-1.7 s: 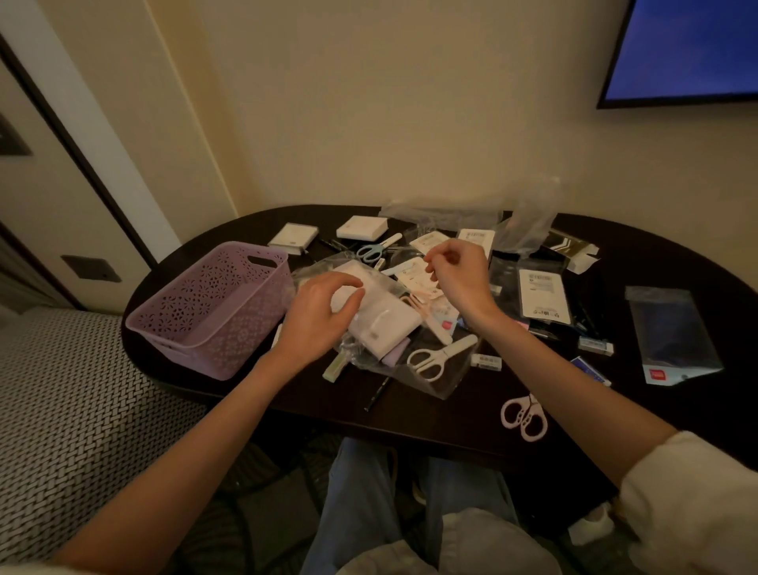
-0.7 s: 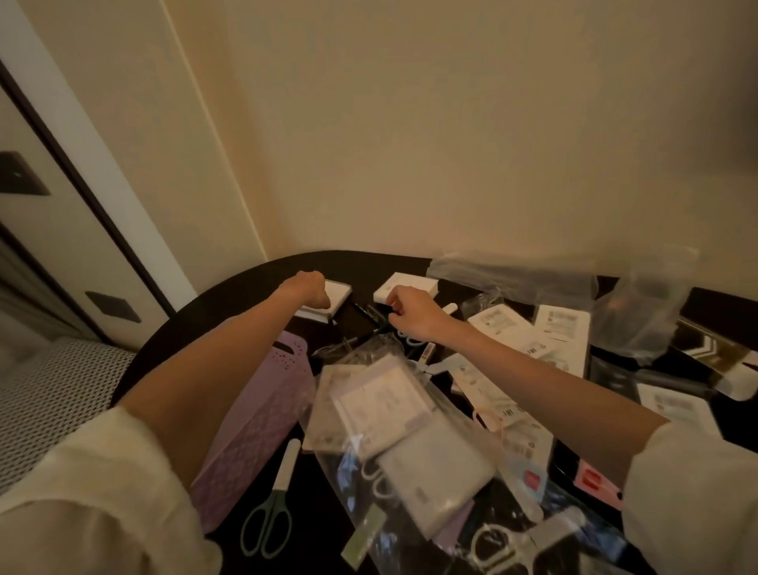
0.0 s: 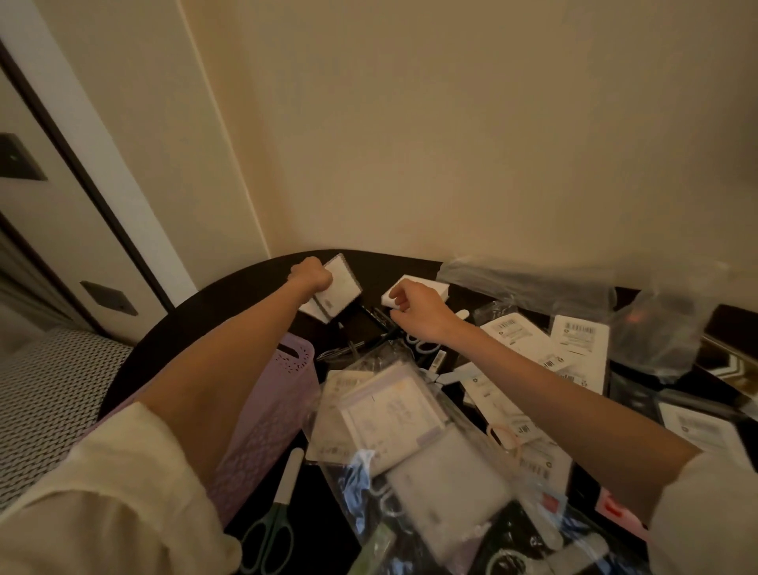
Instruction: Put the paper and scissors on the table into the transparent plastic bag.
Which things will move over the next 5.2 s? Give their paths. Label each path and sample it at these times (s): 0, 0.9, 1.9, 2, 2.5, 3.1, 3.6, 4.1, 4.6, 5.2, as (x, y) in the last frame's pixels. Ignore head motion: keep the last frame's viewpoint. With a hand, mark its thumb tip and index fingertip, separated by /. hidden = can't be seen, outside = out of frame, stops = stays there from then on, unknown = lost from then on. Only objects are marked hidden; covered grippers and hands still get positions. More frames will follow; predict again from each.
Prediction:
white notepad with dark edge: (333, 288) (518, 426) outside outside (485, 527) (462, 475) (473, 476) stops
white notepad with bluish wrapper: (417, 292) (417, 292) (417, 292) (417, 292) (417, 292) (417, 292) (417, 292) (417, 292) (404, 293) (443, 276)
large clear plastic bag of notepads: (420, 462) (420, 462) (420, 462) (421, 456) (417, 454) (416, 449) (437, 455) (448, 467) (452, 473) (456, 470)
left hand: (324, 278)/(317, 279) (426, 396)/(415, 370) (464, 554)/(452, 530) (463, 554)/(457, 533) outside/(453, 492) outside/(449, 524) outside/(449, 530) (478, 532)/(446, 519) (478, 514)/(436, 513) (476, 513)/(443, 512)
right hand: (392, 308)/(392, 295) (552, 408)/(550, 392) outside (589, 565)/(564, 554) (529, 540)/(515, 504) (492, 514)/(488, 487) (554, 427)/(549, 407) (447, 319)/(448, 303) (413, 316)/(415, 295) (457, 287)/(467, 283)

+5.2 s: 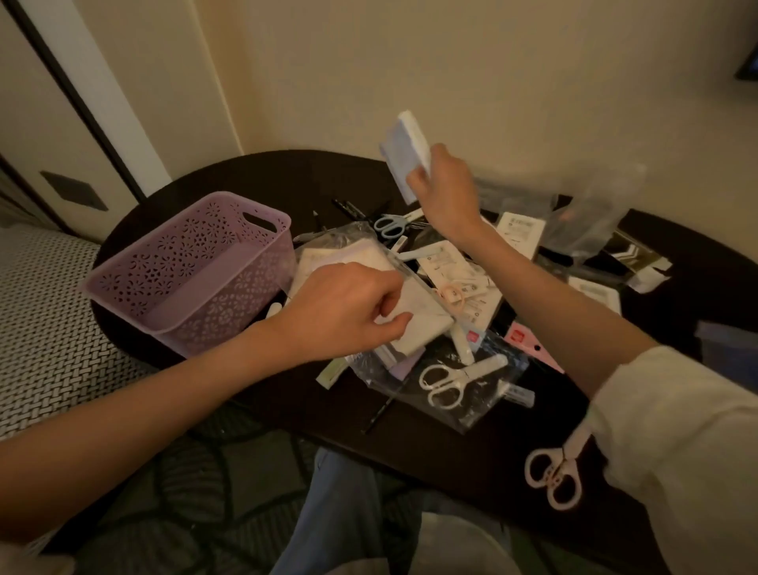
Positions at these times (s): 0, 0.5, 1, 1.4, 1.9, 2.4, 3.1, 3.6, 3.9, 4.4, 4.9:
white notepad with bluish wrapper: (406, 157) (511, 297) (458, 354) (432, 338) (418, 323) (418, 324) (412, 318) (401, 314) (401, 314) (401, 314) (395, 329)
large clear plastic bag of notepads: (405, 320) (404, 335) (397, 332) (390, 333) (390, 331) (389, 327) (384, 326) (388, 334) (396, 337) (400, 332) (385, 331)
left hand: (411, 311)/(387, 310) (419, 304)/(399, 307) (425, 296)/(408, 302) (423, 307)/(416, 306) (423, 305)/(409, 311) (424, 304)/(412, 310) (424, 321)/(422, 322) (425, 364)/(418, 350) (444, 434)/(424, 347) (418, 474)/(427, 381) (380, 413)/(394, 397)
right hand: (416, 162)/(426, 162) (545, 281)/(536, 277) (474, 345)/(467, 340) (423, 349)/(418, 325) (400, 336)/(402, 338) (415, 333)/(415, 339) (417, 335)/(411, 336) (485, 341)/(508, 319) (515, 326)/(491, 323) (484, 354)/(476, 341) (470, 348)/(470, 342)

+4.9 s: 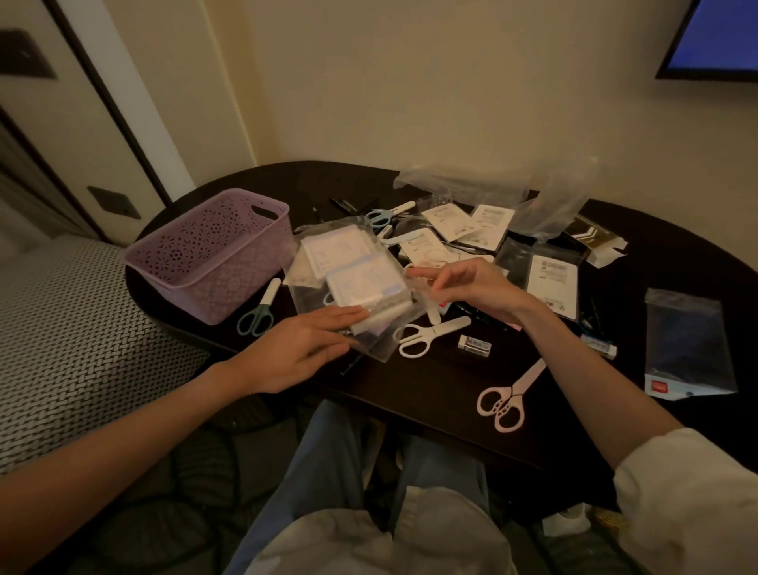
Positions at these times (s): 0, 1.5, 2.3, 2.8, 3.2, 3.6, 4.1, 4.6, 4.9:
white notepad with bluish wrapper: (368, 286) (362, 296) (361, 296) (357, 294) (358, 295) (355, 295) (355, 291) (355, 291) (363, 283)
large clear plastic bag of notepads: (358, 285) (344, 283) (344, 282) (340, 282) (340, 281) (338, 282) (337, 280) (339, 280) (342, 274)
left hand: (349, 345)/(366, 339) (300, 310)/(315, 316) (314, 312)/(304, 293) (321, 332)/(344, 300) (332, 321)/(358, 280) (322, 319)/(338, 299) (315, 362)/(321, 312) (311, 352)/(318, 316) (316, 316)/(331, 300)
right hand: (431, 302)/(431, 297) (399, 270)/(398, 285) (388, 274)/(398, 260) (361, 276)/(389, 280) (381, 268)/(389, 271) (380, 266)/(388, 271) (384, 272)/(382, 261) (377, 318)/(373, 272) (368, 330)/(382, 268)

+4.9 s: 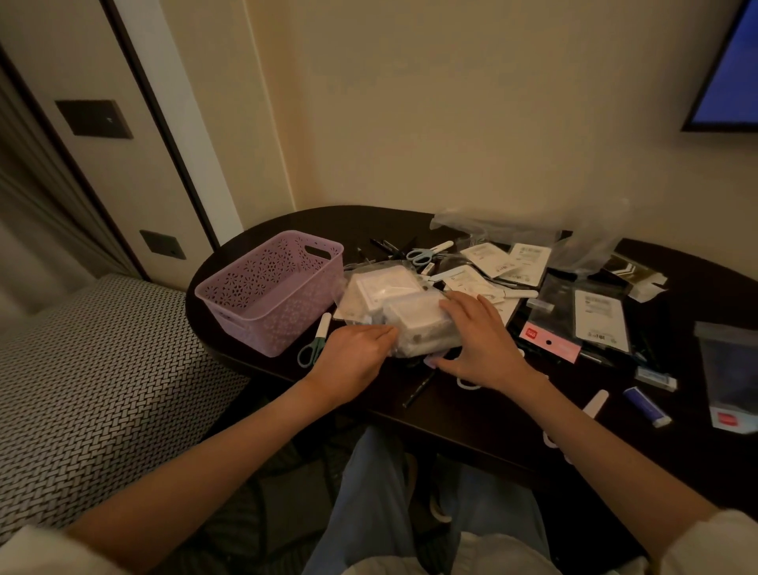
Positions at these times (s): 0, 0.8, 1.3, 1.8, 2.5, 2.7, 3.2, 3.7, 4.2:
white notepad with bluish wrapper: (420, 317) (432, 273) (439, 252) (426, 224) (288, 209) (277, 218) (284, 233) (285, 244) (286, 262)
large clear plastic bag of notepads: (403, 307) (412, 272) (416, 247) (391, 209) (253, 213) (247, 221) (259, 234) (262, 247) (260, 266)
left hand: (381, 347)/(393, 332) (422, 269)/(423, 247) (379, 279)/(350, 199) (339, 251)/(338, 230) (215, 229)/(194, 219) (215, 231)/(190, 225) (232, 242)/(202, 232) (243, 267)/(205, 241) (245, 296)/(212, 268)
right hand: (427, 361)/(438, 302) (429, 297)/(446, 259) (437, 266)/(458, 221) (430, 229)/(443, 192) (290, 210)/(282, 200) (283, 222)/(273, 206) (290, 230)/(285, 216) (296, 243)/(282, 223) (296, 263)/(290, 232)

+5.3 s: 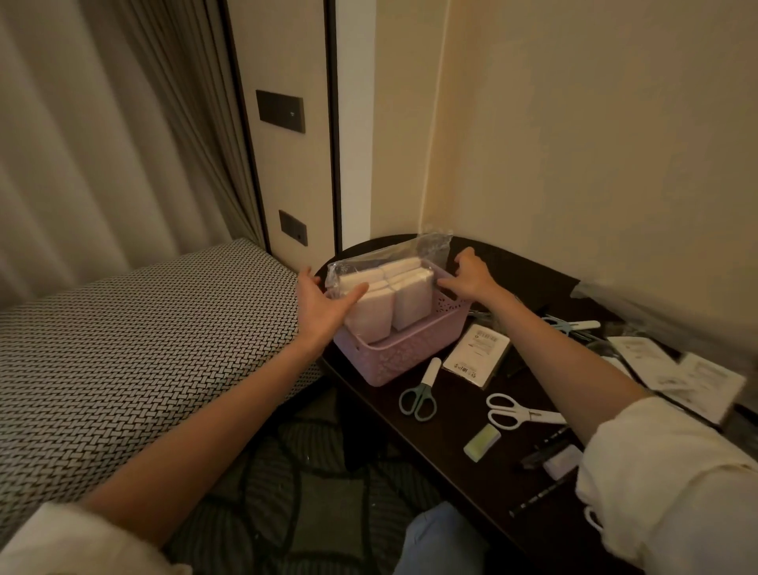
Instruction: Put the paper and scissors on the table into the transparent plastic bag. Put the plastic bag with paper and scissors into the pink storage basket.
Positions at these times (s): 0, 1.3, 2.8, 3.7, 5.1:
green-handled scissors with white cap: (423, 389) (428, 384) (581, 413) (610, 433) (633, 432)
small clear sleeve with white barcode card: (477, 353) (477, 353) (492, 345) (480, 370) (536, 420)
left hand: (364, 288)/(311, 267) (442, 403)/(430, 375) (517, 361)/(483, 338) (504, 386)/(466, 338) (533, 456)/(567, 394)
right hand: (428, 278)/(458, 261) (559, 437)/(565, 422) (599, 429)/(590, 422) (639, 447)/(623, 435) (653, 427)/(657, 409)

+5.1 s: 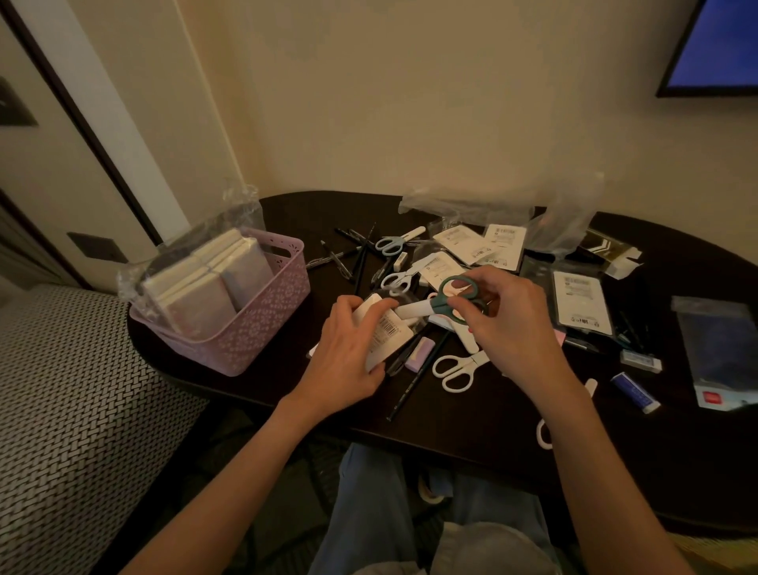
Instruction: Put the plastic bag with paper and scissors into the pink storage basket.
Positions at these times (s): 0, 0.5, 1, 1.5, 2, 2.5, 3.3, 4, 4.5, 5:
green-handled scissors with white cap: (438, 305) (427, 295) (414, 291) (395, 301) hidden hidden hidden hidden hidden hidden
small clear sleeve with white barcode card: (379, 332) (400, 335) (406, 328) (392, 329) (387, 324) (381, 339) (383, 343) (330, 311) (234, 270) (230, 274)
left hand: (388, 362)/(392, 297) (407, 362)/(413, 291) (425, 354)/(410, 280) (428, 353)/(389, 286) (421, 348)/(363, 282) (375, 310)/(374, 279) (361, 306)/(371, 302) (319, 282)/(315, 282) (253, 244)/(236, 229) (261, 254)/(244, 236)
right hand: (448, 294)/(447, 278) (426, 292)/(433, 276) (410, 300)/(415, 286) (397, 298)/(395, 289) (406, 289)/(415, 273) (404, 302)/(402, 293) (404, 316)/(401, 306) (347, 278)/(334, 259) (267, 224)/(255, 219) (266, 231)/(247, 224)

